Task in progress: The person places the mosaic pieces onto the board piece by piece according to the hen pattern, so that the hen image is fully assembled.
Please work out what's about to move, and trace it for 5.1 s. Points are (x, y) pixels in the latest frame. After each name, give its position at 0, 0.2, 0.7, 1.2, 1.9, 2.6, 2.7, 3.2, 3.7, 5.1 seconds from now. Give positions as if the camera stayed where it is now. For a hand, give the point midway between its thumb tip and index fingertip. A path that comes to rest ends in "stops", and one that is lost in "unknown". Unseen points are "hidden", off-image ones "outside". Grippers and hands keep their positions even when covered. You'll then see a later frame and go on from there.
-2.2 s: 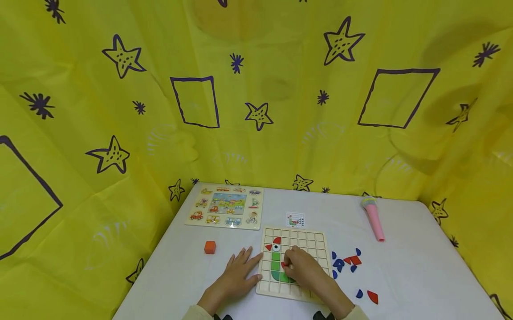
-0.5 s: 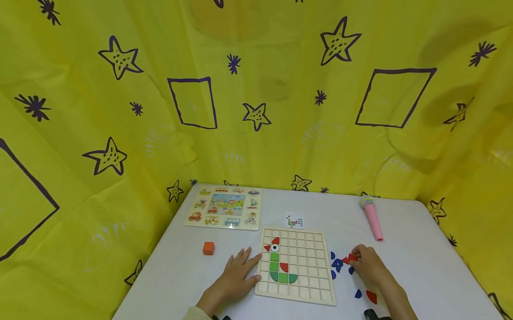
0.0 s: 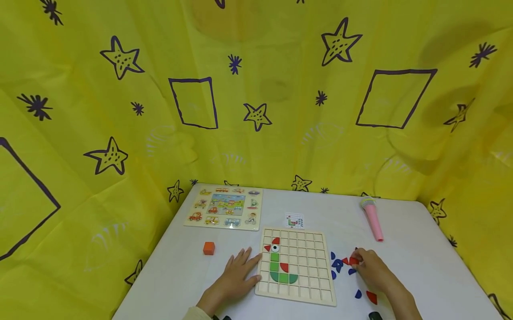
red square mosaic piece: (354, 260) (354, 260) (345, 253) (319, 254) (296, 266) (292, 268) stops
right hand: (356, 263) (356, 263) (347, 255) (321, 258) (298, 268) (297, 270) (297, 271) (297, 272) (313, 263) (373, 295)

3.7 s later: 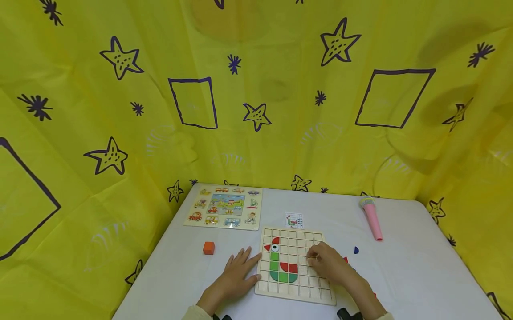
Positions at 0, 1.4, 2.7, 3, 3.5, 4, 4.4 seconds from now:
red quarter-circle mosaic piece: hidden (369, 286) (372, 281) (371, 280) (370, 278) (365, 278) (352, 278)
right hand: (312, 262) (372, 294) (377, 286) (372, 284) (369, 283) (365, 284) (352, 282)

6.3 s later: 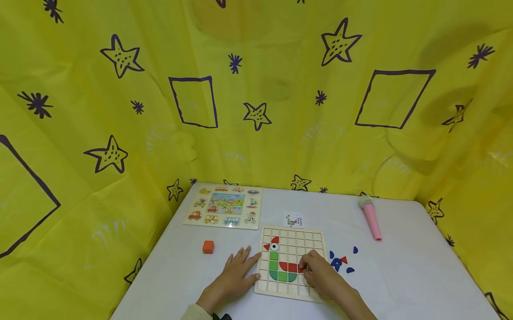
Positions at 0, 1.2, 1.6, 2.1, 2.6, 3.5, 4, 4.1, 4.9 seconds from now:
red triangle mosaic piece: (345, 260) (344, 259) (345, 260) (346, 259) (341, 258) (284, 285) (283, 288) stops
right hand: (305, 273) (346, 261) (349, 260) (350, 260) (343, 260) (287, 287) (284, 289) stops

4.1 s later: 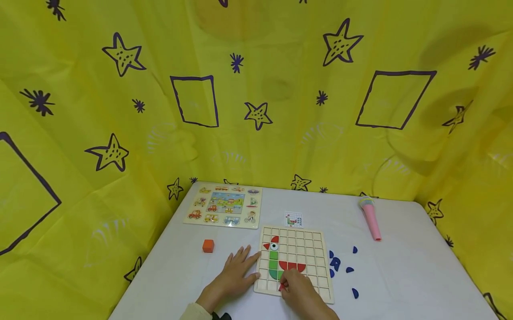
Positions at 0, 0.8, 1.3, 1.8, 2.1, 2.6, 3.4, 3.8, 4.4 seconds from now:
right hand: (283, 289) (281, 290) (283, 291) (283, 291) (283, 291) (298, 276) (351, 270) stops

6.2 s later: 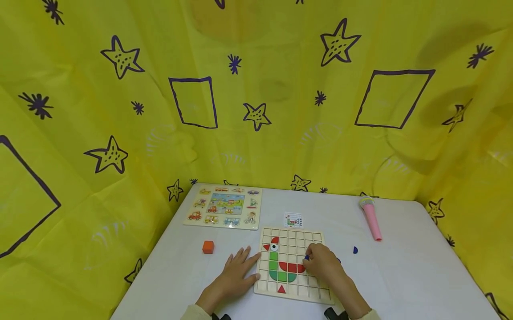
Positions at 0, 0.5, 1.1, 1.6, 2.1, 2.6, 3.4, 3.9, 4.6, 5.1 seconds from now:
right hand: (311, 261) (304, 262) (305, 261) (304, 261) (315, 253) (339, 252) stops

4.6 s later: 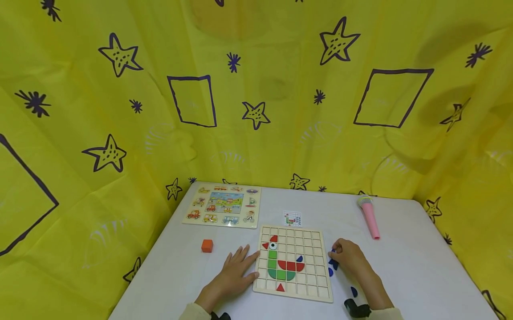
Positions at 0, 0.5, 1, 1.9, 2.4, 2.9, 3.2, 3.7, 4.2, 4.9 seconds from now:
blue semicircle mosaic piece: (334, 251) (334, 249) (324, 246) (311, 247) (310, 249) stops
right hand: (336, 254) (337, 254) (325, 250) (311, 251) (312, 252) (312, 251) (320, 244) (354, 243) (357, 250) (357, 256)

